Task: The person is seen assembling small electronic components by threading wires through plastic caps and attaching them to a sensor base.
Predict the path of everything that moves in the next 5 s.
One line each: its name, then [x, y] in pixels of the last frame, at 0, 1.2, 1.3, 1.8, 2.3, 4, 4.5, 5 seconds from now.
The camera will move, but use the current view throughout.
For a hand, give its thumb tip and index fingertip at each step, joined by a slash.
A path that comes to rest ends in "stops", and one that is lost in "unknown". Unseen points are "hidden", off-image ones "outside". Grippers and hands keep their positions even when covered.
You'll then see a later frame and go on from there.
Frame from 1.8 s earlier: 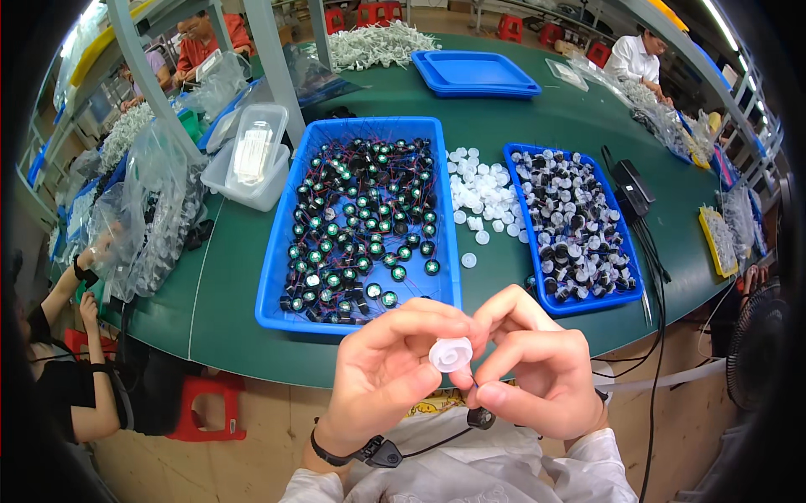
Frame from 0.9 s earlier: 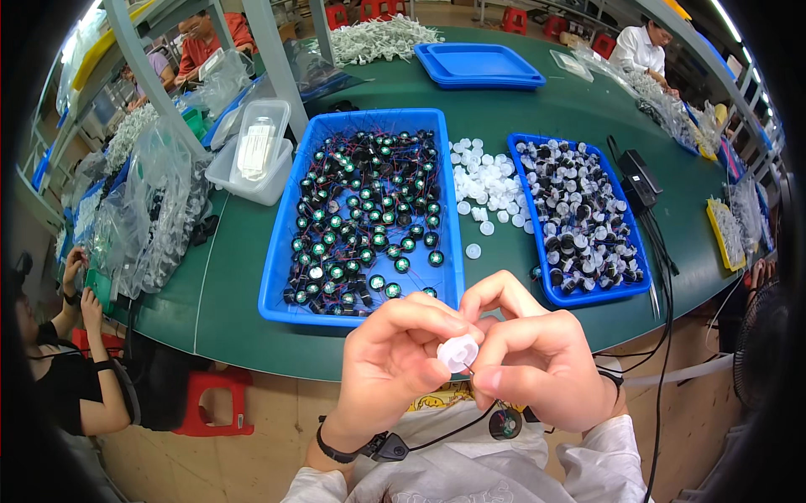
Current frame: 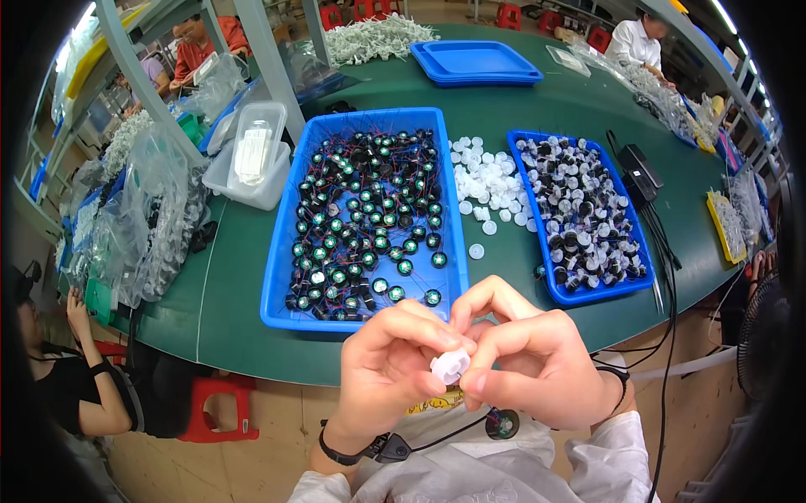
black round sensor with wires: [501, 424] [486, 405] [489, 399] [496, 409] [504, 409] hidden hidden hidden
left hand: [433, 388]/[441, 341] [453, 387]/[453, 341] [452, 387]/[451, 340] [444, 386]/[446, 339] [451, 390]/[453, 344] [453, 375]/[452, 337] [448, 378]/[447, 339] [454, 383]/[441, 344]
right hand: [464, 395]/[465, 395] [479, 381]/[472, 376] [480, 379]/[470, 374] [481, 391]/[478, 382] [481, 391]/[477, 380] [470, 377]/[466, 379] [470, 374]/[466, 375] [468, 371]/[455, 372]

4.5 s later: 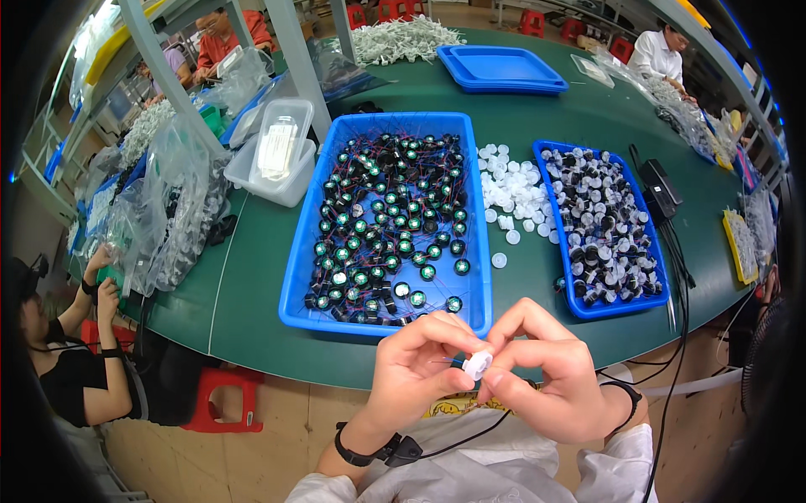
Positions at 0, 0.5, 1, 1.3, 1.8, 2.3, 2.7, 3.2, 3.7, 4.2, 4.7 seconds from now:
white plastic cap: [477, 365] [471, 369] [470, 368] [476, 372] [466, 366] [471, 367] [486, 367] [497, 361] [506, 353] [499, 354] [480, 355]
black round sensor with wires: hidden hidden hidden hidden [502, 385] [498, 379] [500, 384] [511, 369] [491, 352] [485, 352] [465, 353]
left hand: [468, 385]/[470, 346] [473, 391]/[464, 351] [466, 391]/[465, 349] [467, 394]/[470, 351] [468, 394]/[458, 349] [470, 392]/[457, 350] [484, 394]/[470, 352] [487, 360]/[487, 340] [480, 359]/[481, 326] [486, 373]/[482, 337] [466, 368]/[464, 336]
right hand: [490, 382]/[486, 383] [488, 379]/[475, 379] [494, 391]/[485, 402] [493, 394]/[487, 402] [501, 402]/[492, 365] [499, 402]/[500, 358] [506, 405]/[507, 361] [504, 391]/[518, 349] [507, 373]/[518, 340] [500, 372]/[504, 341] [481, 369]/[480, 339]

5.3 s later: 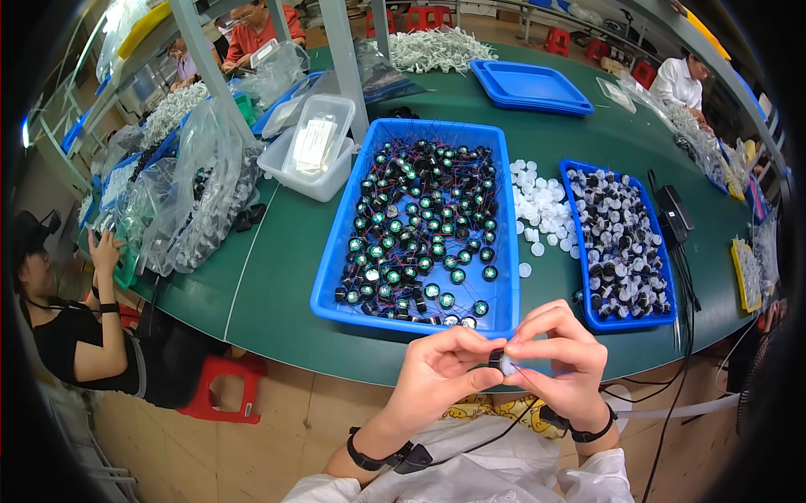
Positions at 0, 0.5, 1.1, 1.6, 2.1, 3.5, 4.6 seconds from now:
white plastic cap: [508, 363] [507, 362] [512, 373] [520, 381] [524, 401] [484, 353] [496, 358]
black round sensor with wires: [496, 361] [504, 350] [511, 362] [520, 373] [525, 396] [472, 356] [482, 360]
left hand: [490, 374]/[494, 345] [500, 369]/[509, 329] [502, 376]/[516, 342] [510, 387]/[522, 359] [512, 400]/[528, 379] [482, 371]/[479, 333] [487, 381]/[476, 343]
right hand: [504, 378]/[508, 350] [510, 374]/[517, 345] [504, 383]/[505, 321] [509, 391]/[513, 347] [519, 423]/[522, 366] [487, 353]/[490, 341] [492, 370]/[497, 338]

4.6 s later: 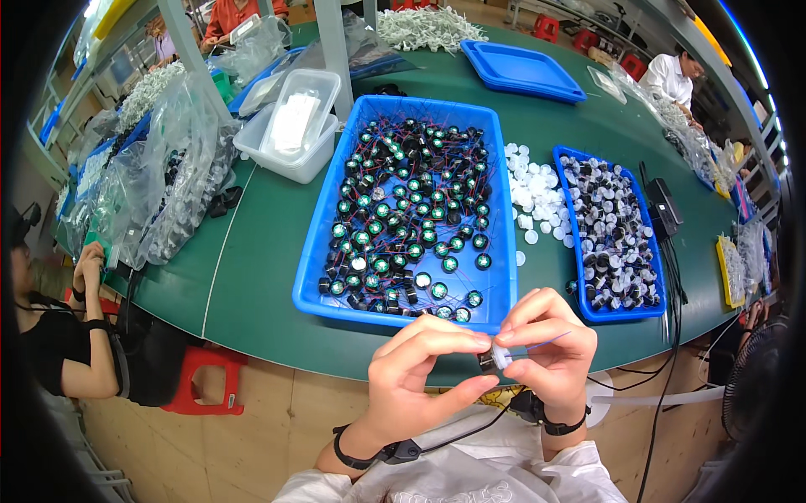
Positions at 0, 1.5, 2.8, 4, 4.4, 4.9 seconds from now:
white plastic cap: [501, 357] [519, 378] [525, 379] [511, 350] [510, 341] [520, 345]
black round sensor with wires: [486, 360] [507, 379] [512, 379] [506, 361] [508, 352] [520, 356]
left hand: [490, 381]/[480, 342] [498, 393]/[507, 362] [509, 399]/[511, 363] [495, 368]/[503, 334] [500, 362]/[497, 330] [515, 368]/[507, 331]
right hand: [496, 369]/[503, 337] [511, 396]/[520, 363] [516, 400]/[527, 369] [497, 371]/[526, 335] [512, 361]/[527, 333] [517, 361]/[535, 336]

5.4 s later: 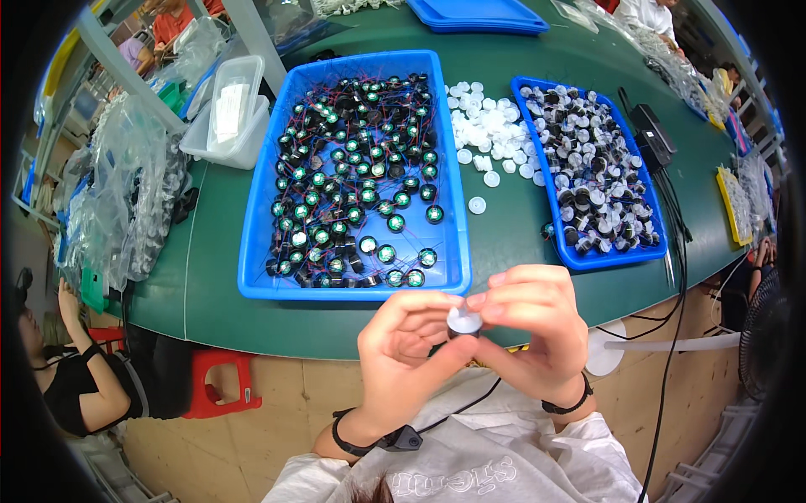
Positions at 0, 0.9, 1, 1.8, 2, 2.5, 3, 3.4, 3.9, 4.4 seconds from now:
white plastic cap: [463, 321] [464, 338] [468, 339] [485, 323] [490, 332] [491, 346] [506, 382] [505, 377] [506, 372] [503, 364]
black round sensor with wires: [461, 333] [463, 353] [466, 355] [472, 319] [476, 329] [485, 332] [504, 372] [504, 369] [506, 365] [503, 356]
left hand: [469, 344]/[446, 301] [433, 330]/[467, 312] [434, 331]/[468, 313] [483, 346]/[482, 301] [487, 355]/[488, 313] [480, 359]/[477, 314] [500, 395]/[505, 356] [496, 381]/[499, 356] [495, 380]/[503, 349] [486, 363]/[498, 338]
right hand: [465, 335]/[478, 315] [468, 345]/[486, 321] [469, 345]/[488, 322] [499, 345]/[499, 324] [498, 348]/[503, 331] [487, 361]/[501, 351] [506, 391]/[510, 310] [499, 397]/[498, 329] [506, 393]/[507, 331] [500, 383]/[503, 328]

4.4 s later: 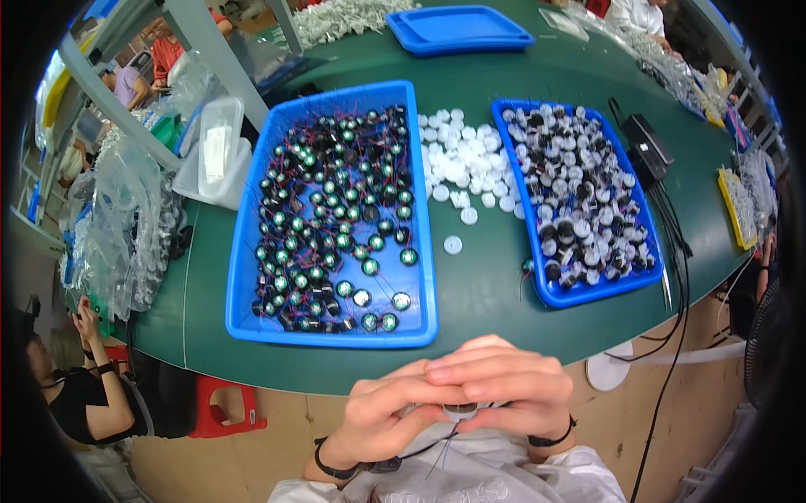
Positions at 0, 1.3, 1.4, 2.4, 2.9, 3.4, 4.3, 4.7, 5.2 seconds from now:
white plastic cap: [453, 244] [453, 244] [453, 244] [455, 244] [447, 283] [402, 335] [414, 403] [436, 405] [443, 401]
black round sensor with wires: [401, 301] [401, 301] [401, 301] [401, 301] [429, 276] [455, 293] [503, 322] [485, 325] [499, 340]
left hand: [448, 409]/[456, 388] [358, 298]/[352, 296] [365, 298]/[358, 296] [355, 289]/[358, 254] [382, 320]/[389, 264] [378, 342]/[407, 289] [408, 417]/[414, 382] [421, 426]/[449, 377] [430, 416]/[461, 365]
right hand: [457, 431]/[452, 385] [636, 307]/[643, 273] [636, 308]/[642, 274] [466, 309]/[457, 254] [471, 382]/[449, 305] [424, 425]/[400, 378] [479, 352]/[467, 332] [475, 353]/[468, 341] [486, 350]/[481, 349]

